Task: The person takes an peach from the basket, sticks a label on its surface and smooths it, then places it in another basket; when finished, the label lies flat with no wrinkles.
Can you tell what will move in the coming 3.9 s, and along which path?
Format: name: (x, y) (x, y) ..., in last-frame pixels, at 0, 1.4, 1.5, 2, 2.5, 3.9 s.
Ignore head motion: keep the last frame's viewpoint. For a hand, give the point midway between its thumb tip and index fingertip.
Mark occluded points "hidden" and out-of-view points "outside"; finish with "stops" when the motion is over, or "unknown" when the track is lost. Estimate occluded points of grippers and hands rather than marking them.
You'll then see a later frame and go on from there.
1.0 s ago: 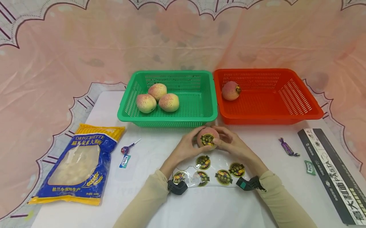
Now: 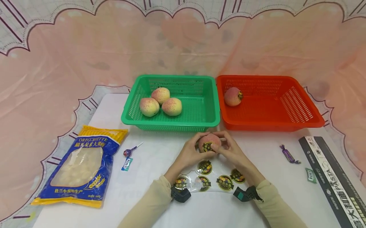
pink and yellow peach: (210, 144) (231, 116) (235, 109) (253, 86) (261, 89) (257, 100)
left hand: (208, 143) (225, 112) (228, 104) (249, 78) (258, 82) (256, 97)
right hand: (209, 140) (272, 122) (272, 122) (272, 122) (271, 122) (271, 126)

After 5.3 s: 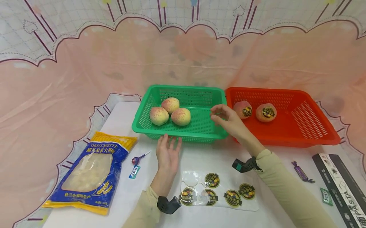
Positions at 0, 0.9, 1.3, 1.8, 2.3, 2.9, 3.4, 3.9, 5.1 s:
pink and yellow peach: (181, 117) (181, 117) (180, 117) (181, 117) (182, 114) (194, 111) (207, 122) (223, 146) (222, 152)
left hand: (163, 133) (163, 134) (163, 133) (163, 134) (163, 134) (163, 134) (164, 134) (166, 135) (198, 174)
right hand: (208, 114) (180, 111) (179, 114) (177, 113) (180, 109) (191, 107) (208, 117) (223, 144) (226, 152)

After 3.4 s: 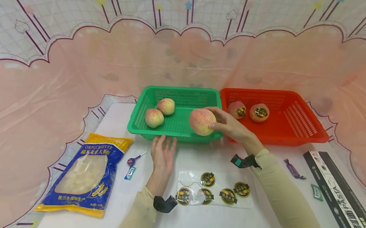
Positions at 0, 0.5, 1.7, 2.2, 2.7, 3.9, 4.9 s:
pink and yellow peach: (202, 122) (218, 146) (217, 151) (217, 151) (217, 151) (215, 150) (207, 156)
round black and gold label: (242, 189) (242, 189) (242, 189) (242, 189) (243, 187) (221, 157) (213, 163)
left hand: (160, 135) (162, 135) (194, 173) (193, 173) unknown
right hand: (203, 118) (218, 143) (221, 152) (233, 180) (236, 182) (219, 151) (215, 164)

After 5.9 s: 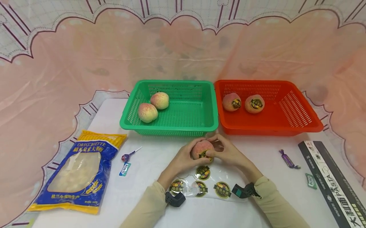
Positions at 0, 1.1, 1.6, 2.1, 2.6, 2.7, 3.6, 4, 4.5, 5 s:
pink and yellow peach: (203, 152) (204, 152) (204, 152) (203, 154) (204, 154) (204, 156) (204, 155) (205, 151) (223, 138) (235, 119)
round black and gold label: (205, 156) (204, 157) (203, 157) (205, 158) (207, 159) (208, 159) (209, 159) (210, 154) (228, 142) (243, 121)
left hand: (203, 150) (206, 150) (206, 149) (201, 151) (200, 153) (201, 153) (201, 151) (200, 147) (217, 135) (232, 114)
right hand: (203, 147) (204, 148) (204, 148) (204, 149) (205, 148) (209, 144) (281, 128) stops

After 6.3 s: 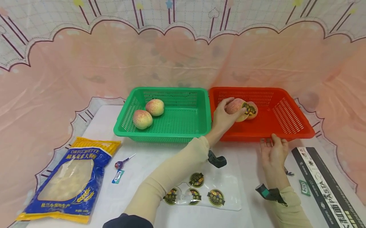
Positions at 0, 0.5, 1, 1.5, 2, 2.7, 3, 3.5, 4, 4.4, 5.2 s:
pink and yellow peach: (237, 110) (239, 111) (241, 118) stops
round black and gold label: (246, 108) (247, 110) (249, 111) (250, 113) (252, 114) stops
left hand: (235, 103) (238, 104) (240, 112) (242, 112) (243, 111) (243, 111) (242, 111) (236, 109) (221, 109) (199, 113) (164, 138)
right hand: (271, 132) (272, 132) (272, 131) (272, 130) (272, 131) (271, 132) (270, 132) (270, 133) (271, 133) (267, 138) (216, 116)

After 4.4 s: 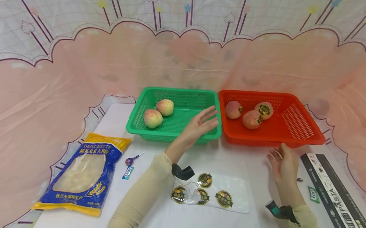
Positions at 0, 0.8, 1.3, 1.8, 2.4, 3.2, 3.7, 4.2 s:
left hand: (213, 114) (177, 137) (164, 137) (165, 134) stops
right hand: (278, 142) (228, 118) (206, 109) (197, 103) (185, 101) (176, 98) (167, 102) (163, 104)

